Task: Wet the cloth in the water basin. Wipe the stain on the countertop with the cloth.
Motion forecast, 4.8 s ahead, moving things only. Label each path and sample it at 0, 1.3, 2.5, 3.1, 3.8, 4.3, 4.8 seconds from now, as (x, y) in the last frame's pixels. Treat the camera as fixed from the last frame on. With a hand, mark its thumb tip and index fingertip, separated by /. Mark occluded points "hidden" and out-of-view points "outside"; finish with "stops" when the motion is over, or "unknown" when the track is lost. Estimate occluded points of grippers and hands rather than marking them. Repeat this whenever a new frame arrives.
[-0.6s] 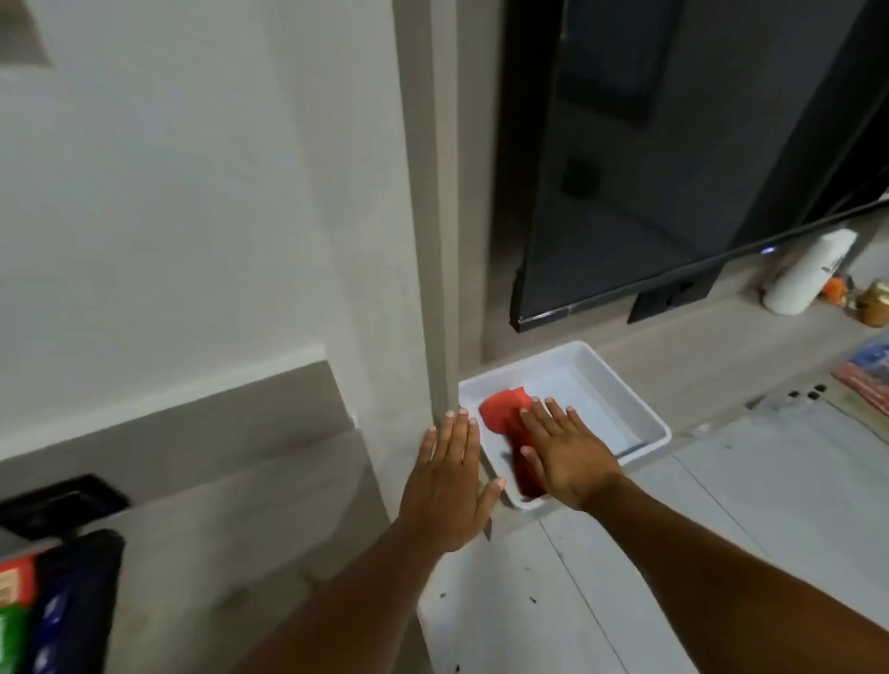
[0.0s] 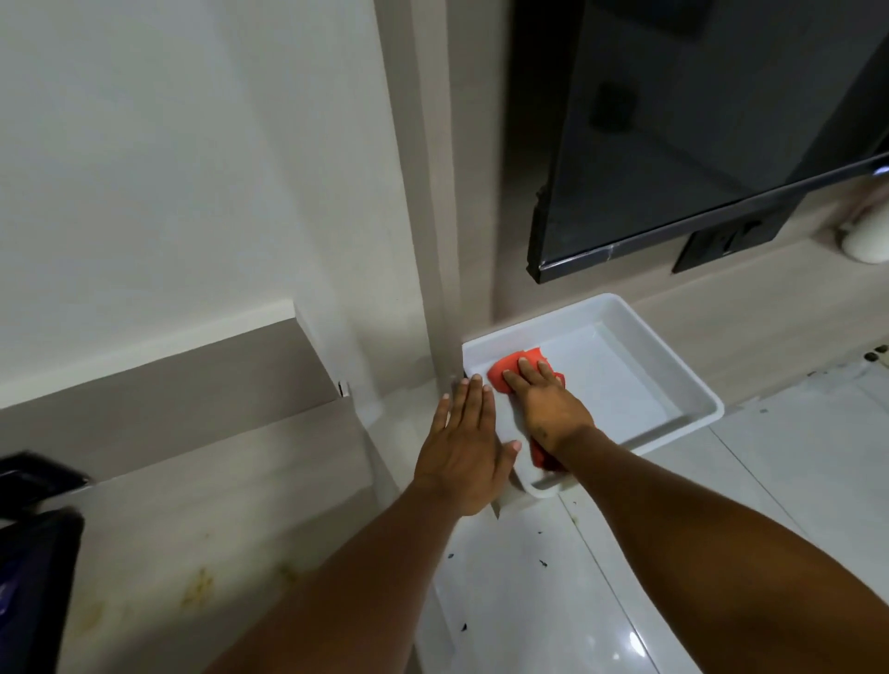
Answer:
red cloth: (532, 400) outside (331, 586) (324, 575) (224, 495) (142, 530) (136, 575)
left hand: (516, 436)/(485, 383) outside outside outside outside outside outside
right hand: (514, 406)/(506, 363) outside (291, 584)/(306, 530) (290, 578)/(298, 528) (199, 505)/(195, 476) (120, 551)/(96, 533) (112, 602)/(90, 597)

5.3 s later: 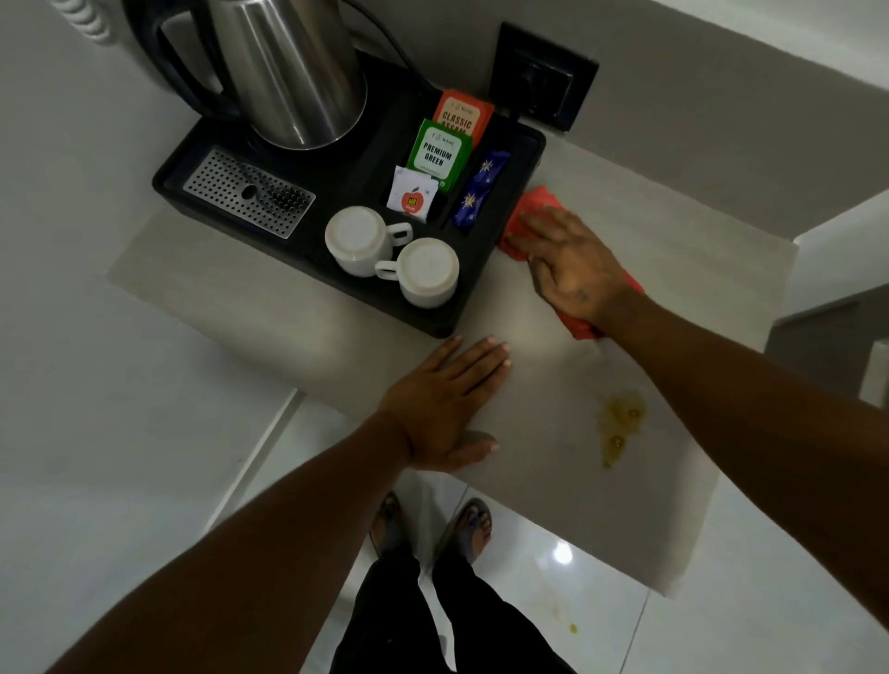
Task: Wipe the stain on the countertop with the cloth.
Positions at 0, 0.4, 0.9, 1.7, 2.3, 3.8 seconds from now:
red cloth: (560, 258) (628, 290) (666, 387) (696, 439) (589, 457) (647, 470)
left hand: (495, 437)/(504, 358) (495, 436)/(502, 356) (495, 437)/(501, 356) (493, 438)/(497, 353) (425, 435)/(430, 362) (448, 431)/(447, 364)
right hand: (541, 262)/(515, 241) (614, 287)/(592, 264) (644, 388)/(625, 348) (677, 418)/(683, 379) (571, 433)/(591, 398) (646, 440)/(666, 406)

